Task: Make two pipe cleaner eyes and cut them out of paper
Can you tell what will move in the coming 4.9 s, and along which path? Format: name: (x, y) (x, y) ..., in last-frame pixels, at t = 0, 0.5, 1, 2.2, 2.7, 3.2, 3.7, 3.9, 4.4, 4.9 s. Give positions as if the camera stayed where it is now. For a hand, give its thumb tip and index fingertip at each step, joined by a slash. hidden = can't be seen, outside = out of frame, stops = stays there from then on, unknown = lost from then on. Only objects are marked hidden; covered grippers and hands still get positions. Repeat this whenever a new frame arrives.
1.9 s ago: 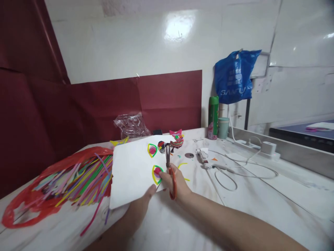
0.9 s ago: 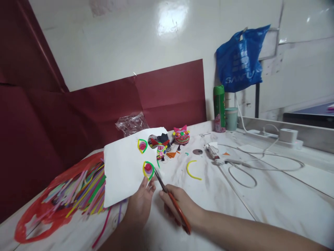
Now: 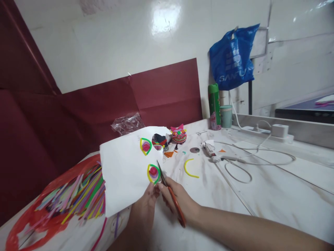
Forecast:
white paper sheet: (129, 169) (129, 169) (130, 167) (130, 162) (129, 161) (131, 160) (133, 159) (134, 159) (141, 157) (137, 157)
pipe cleaner eye: (153, 173) (153, 173) (152, 173) (150, 174) (149, 175) (150, 177) (152, 178) (151, 178) (148, 180) (135, 176)
pipe cleaner eye: (146, 146) (145, 147) (148, 147) (151, 146) (151, 147) (154, 148) (157, 149) (157, 149) (160, 153) (154, 160)
left hand: (155, 182)/(155, 178) (153, 181)/(154, 176) (150, 181)/(149, 177) (147, 179)/(140, 172) (146, 180)/(140, 173) unknown
right hand: (157, 183)/(160, 190) (157, 183)/(162, 192) (159, 186)/(167, 192) (161, 188)/(171, 192) (161, 188)/(170, 191) (161, 187)/(171, 192) (161, 187)/(170, 191) (160, 187)/(171, 192) (160, 189)/(170, 194) (158, 196)/(168, 202)

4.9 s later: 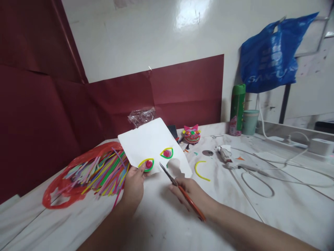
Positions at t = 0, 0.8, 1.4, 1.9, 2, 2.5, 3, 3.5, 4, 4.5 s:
white paper sheet: (151, 148) (164, 151) (166, 150) (167, 152) (167, 153) (171, 154) (169, 154) (173, 157) stops
pipe cleaner eye: (147, 165) (153, 170) (154, 171) (153, 172) (153, 172) (154, 173) (154, 175) (156, 177) stops
pipe cleaner eye: (167, 153) (178, 168) (179, 170) (179, 171) (178, 171) (179, 174) (179, 173) (179, 176) hidden hidden
left hand: (147, 163)/(146, 166) (152, 167)/(152, 159) (153, 168)/(153, 159) (151, 168)/(151, 159) (152, 168)/(152, 159) (154, 170)/(154, 159) (155, 170)/(156, 165) (156, 171)/(157, 166) (159, 174)/(160, 170) (159, 175)/(160, 173)

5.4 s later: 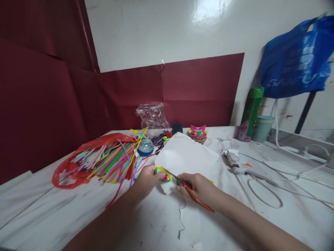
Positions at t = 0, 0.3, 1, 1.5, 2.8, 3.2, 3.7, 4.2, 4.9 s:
red-handled scissors: (186, 187) (186, 188) (186, 188) (186, 189) (186, 187) (188, 189) (192, 175) (192, 172) (211, 165)
white paper sheet: (185, 160) (185, 161) (186, 164) (186, 170) (177, 193) (174, 198) (175, 203) stops
pipe cleaner eye: (164, 176) (164, 176) (164, 178) (166, 181) (165, 182) (165, 183) (162, 170) (152, 173) (154, 174)
pipe cleaner eye: hidden hidden hidden hidden (185, 196) (186, 198) (189, 202) stops
left hand: (167, 174)/(166, 175) (168, 174)/(167, 174) (168, 177)/(166, 179) (170, 180)/(167, 183) (170, 177)/(167, 181) (169, 180)/(167, 183) (162, 166)/(159, 166) (155, 166)/(150, 162) (174, 197)/(177, 194)
right hand: (178, 188)/(181, 190) (178, 188)/(183, 193) (176, 189)/(185, 194) (179, 190)/(183, 193) (178, 188)/(185, 193) (179, 188)/(185, 194) (181, 175)/(183, 175) (184, 172)/(186, 173) (205, 165)/(206, 165)

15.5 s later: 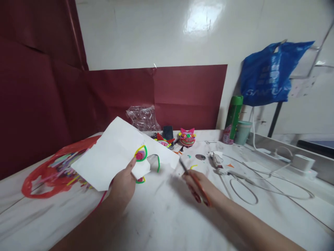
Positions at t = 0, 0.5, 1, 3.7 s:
red-handled scissors: (194, 180) (185, 191) (185, 190) (189, 188)
white paper sheet: (120, 153) (135, 159) (138, 160) hidden
pipe cleaner eye: (141, 153) (156, 165) (159, 167) hidden
left hand: (138, 165)/(139, 157) (148, 182)/(150, 168) (154, 182)/(154, 173) unknown
right hand: (180, 174)/(186, 182) (171, 187)/(179, 199) (171, 184)/(178, 196) (176, 188)/(187, 194)

